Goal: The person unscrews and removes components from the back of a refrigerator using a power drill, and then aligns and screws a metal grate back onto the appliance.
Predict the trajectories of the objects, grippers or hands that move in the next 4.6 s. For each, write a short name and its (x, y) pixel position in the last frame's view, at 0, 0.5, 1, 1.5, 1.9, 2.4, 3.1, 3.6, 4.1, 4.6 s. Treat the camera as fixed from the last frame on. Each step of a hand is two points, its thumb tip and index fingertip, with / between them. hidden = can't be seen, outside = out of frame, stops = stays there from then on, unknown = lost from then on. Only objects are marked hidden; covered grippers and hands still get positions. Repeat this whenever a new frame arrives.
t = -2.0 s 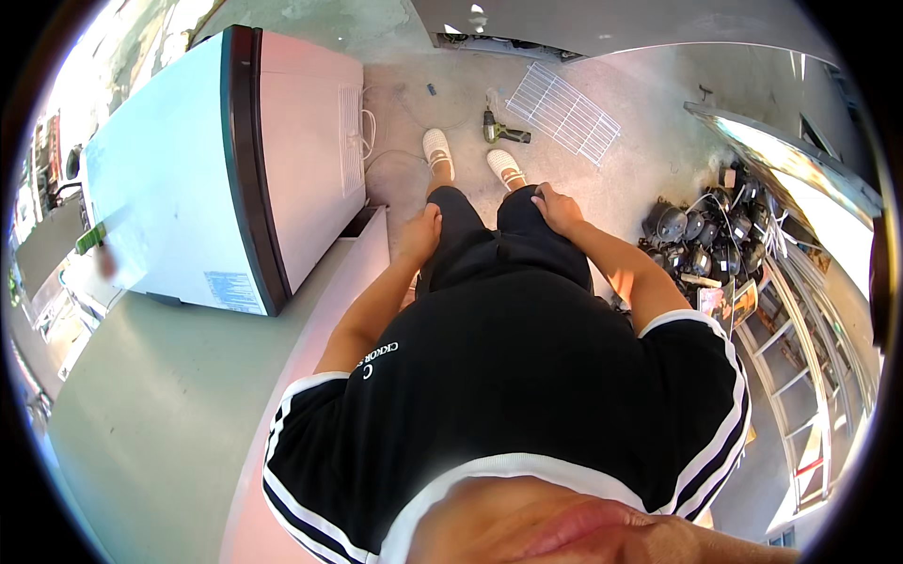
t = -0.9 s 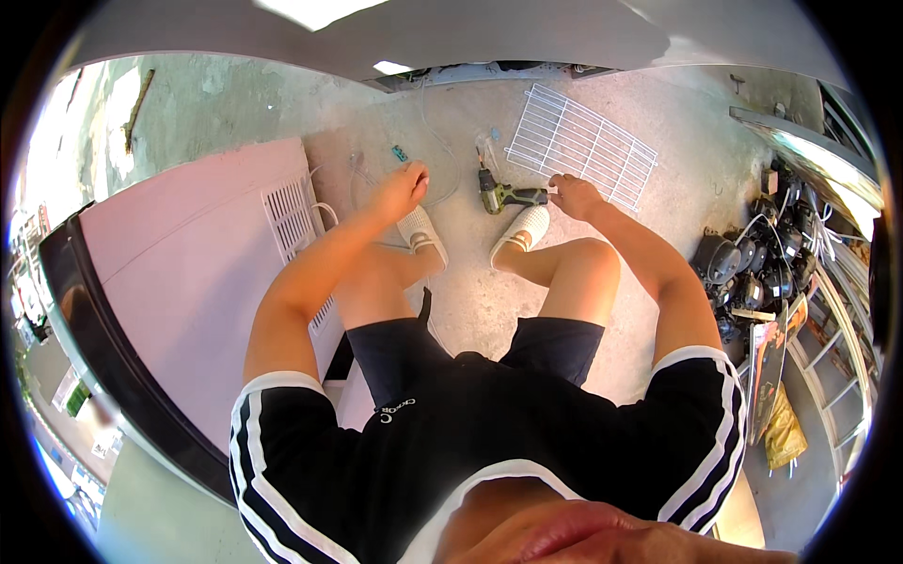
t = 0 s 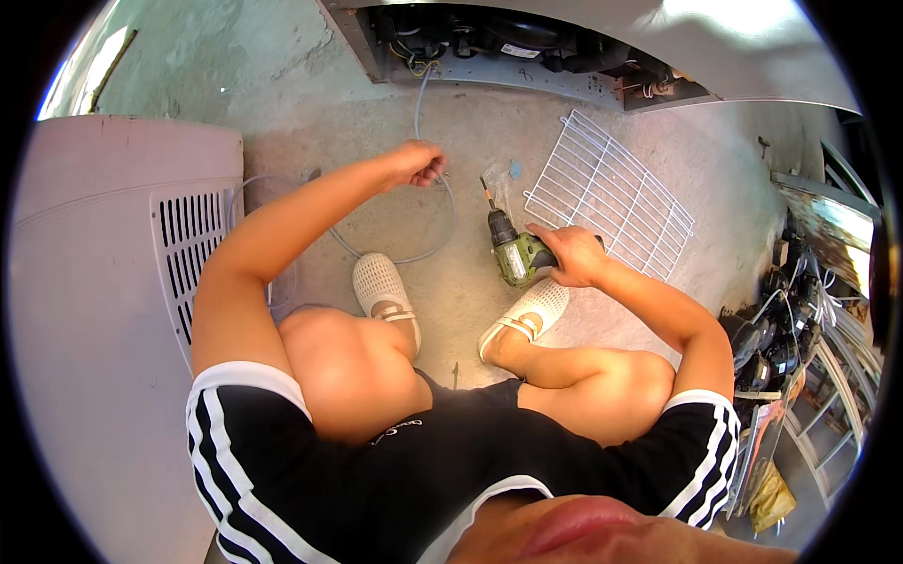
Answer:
green cordless drill: (516, 254) (530, 174) (476, 153) (464, 145) (476, 154) (532, 162) (505, 166) (494, 160) (466, 128) (465, 120)
left hand: (440, 155)/(443, 164) (469, 152)/(469, 142) (438, 93)/(473, 123) (428, 100)/(449, 112) (458, 140)/(458, 131) (466, 171)/(470, 160) (498, 163)/(512, 156) (493, 134)/(507, 146) (466, 120)/(470, 112) (463, 110)/(469, 101)
right hand: (555, 268)/(533, 225) (554, 199)/(553, 162) (504, 172)/(502, 138) (454, 169)/(466, 144) (463, 178)/(477, 155) (511, 180)/(523, 169) (485, 189)/(491, 174) (482, 180)/(497, 155) (493, 155)/(494, 110) (490, 147)/(493, 103)

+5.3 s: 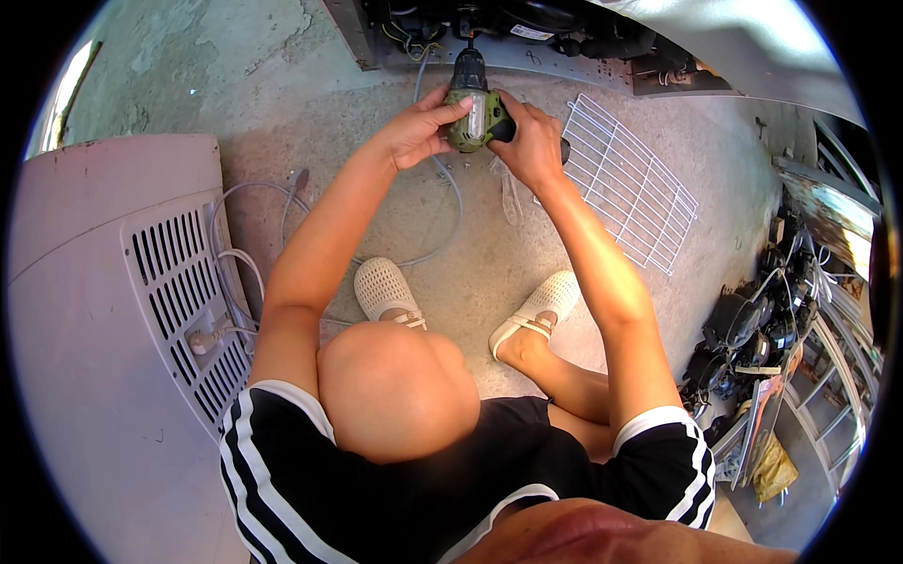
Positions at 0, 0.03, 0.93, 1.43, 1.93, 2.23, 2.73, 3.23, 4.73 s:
left hand: (467, 99)/(471, 89) (467, 99)/(471, 89) (493, 120)/(473, 124) (492, 122)/(485, 126) (490, 126)/(474, 126) (484, 127)/(469, 124) (482, 127)/(465, 126) (478, 127)/(461, 126) (472, 131)/(456, 124)

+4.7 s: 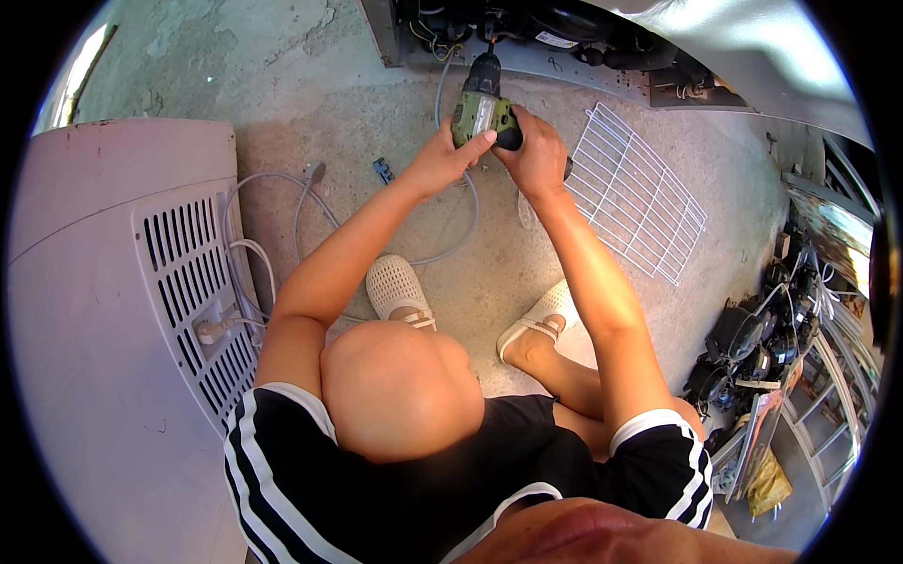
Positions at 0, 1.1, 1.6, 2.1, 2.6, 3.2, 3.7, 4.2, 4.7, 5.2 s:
green cordless drill: (481, 111) (483, 165) (489, 205) (522, 229) stops
yellow-green ground wire: (444, 51) (444, 51) (444, 51) (444, 51) (444, 51) (458, 44) (461, 48) (454, 65) (449, 69) (461, 74)
small screw: hidden (469, 57) (445, 110) hidden hidden hidden hidden hidden hidden hidden
left hand: (493, 134)/(476, 126) (426, 70)/(436, 64) (439, 101)/(446, 107) (430, 129)/(432, 130) (438, 103)/(446, 106) (467, 54)/(451, 36) (462, 65)/(447, 41) (427, 93)/(424, 84) (446, 60)/(440, 68) (449, 63)/(442, 68)
right hand: (498, 143)/(515, 108) (513, 182)/(512, 145) (524, 214)/(513, 178) (554, 240)/(542, 208) (552, 239)/(544, 207) (540, 219)/(537, 185) (481, 39)/(472, 42) (470, 73)/(467, 79) (449, 98)/(449, 91) (486, 75)/(489, 77)

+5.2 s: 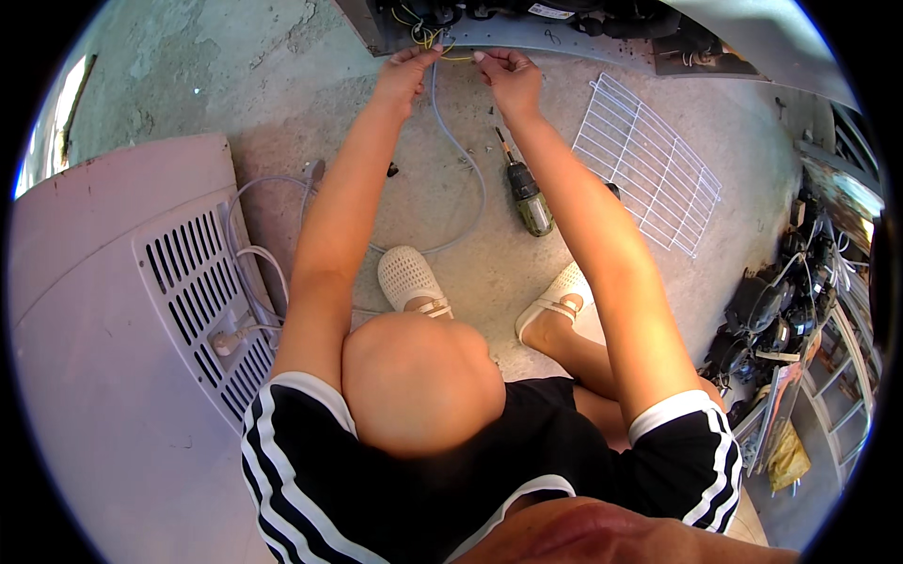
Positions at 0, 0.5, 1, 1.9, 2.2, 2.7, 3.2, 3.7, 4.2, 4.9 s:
green cordless drill: (531, 207) (531, 207) (537, 207) (609, 190) (611, 193) (609, 189) (613, 186) (617, 186) (619, 180) (613, 170)
yellow-green ground wire: (453, 56) (440, 64) (466, 39) stops
small screw: hidden hidden hidden hidden (477, 98) (488, 100) (493, 104) (496, 108) (500, 103) (498, 87)
left hand: (439, 45)/(433, 51) (433, 55)/(432, 58) (442, 58)/(434, 57) (462, 93)/(471, 100) (467, 94)/(477, 95) (478, 101)/(486, 98) (483, 102)/(493, 105) (484, 105)/(497, 105) (489, 102)/(502, 103) (486, 86)/(507, 88)
right hand: (480, 54)/(483, 56) (569, 227)/(547, 181) (568, 221)/(555, 184) (605, 221)/(607, 206) (605, 218)/(606, 199) (596, 212)/(598, 197) (587, 212)/(590, 189) (589, 213)/(589, 187) (590, 212)/(593, 186) (585, 200)/(591, 176)

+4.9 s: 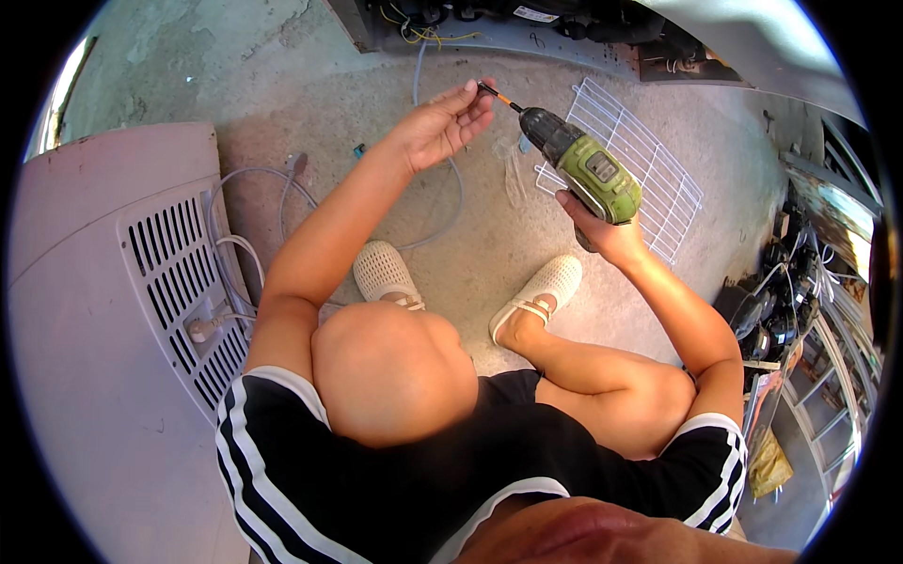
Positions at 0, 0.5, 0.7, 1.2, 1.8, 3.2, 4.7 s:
green cordless drill: (588, 169) (591, 170) (595, 142) (591, 97) (567, 68) (527, 16) (524, 17)
small screw: (480, 86) (483, 83) (492, 60) (495, 40) (481, 39) hidden hidden
left hand: (468, 85)/(489, 88) (472, 80)/(492, 87) (471, 47)/(474, 52) (468, 30)/(466, 30) (461, 35)/(457, 37) stops
right hand: (560, 199)/(568, 176) (562, 197)/(569, 172) (566, 171)/(573, 148) (567, 130)/(574, 119) (547, 103)/(553, 103) (527, 55)/(552, 62) (538, 57)/(563, 58)

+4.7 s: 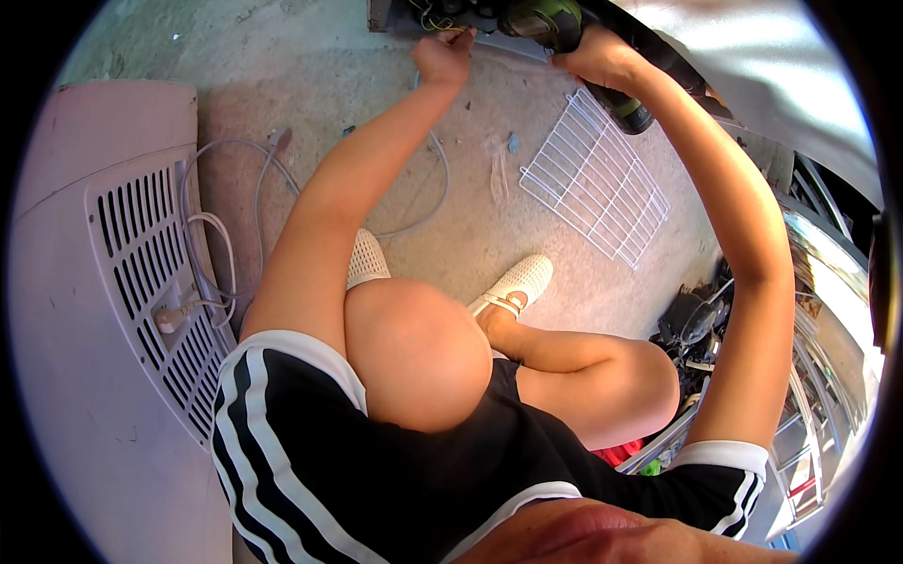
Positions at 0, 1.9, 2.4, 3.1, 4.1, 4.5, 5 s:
green cordless drill: (547, 24) (547, 24) (559, 151) (483, 200) (489, 213) (499, 217) (500, 214)
left hand: (473, 31)/(466, 31) (469, 27)/(466, 35) (445, 109)/(448, 106) outside outside outside outside
right hand: (553, 65)/(575, 69) (564, 56)/(574, 48) (582, 171)/(580, 152) (509, 210)/(507, 182) (518, 228)/(516, 196) (525, 234)/(524, 201) (527, 232)/(528, 200)

